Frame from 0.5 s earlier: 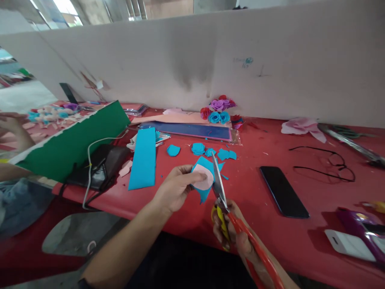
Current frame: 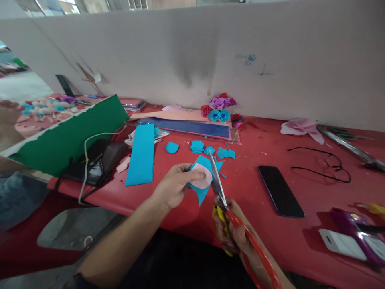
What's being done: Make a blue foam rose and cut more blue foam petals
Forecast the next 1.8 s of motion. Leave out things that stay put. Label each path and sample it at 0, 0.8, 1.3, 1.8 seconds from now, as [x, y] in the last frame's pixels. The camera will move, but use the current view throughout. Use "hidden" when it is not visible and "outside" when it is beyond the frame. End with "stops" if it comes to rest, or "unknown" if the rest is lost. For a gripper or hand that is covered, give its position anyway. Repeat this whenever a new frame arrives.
scissors with red and yellow handles: hidden [235, 219] [235, 215] [244, 199]

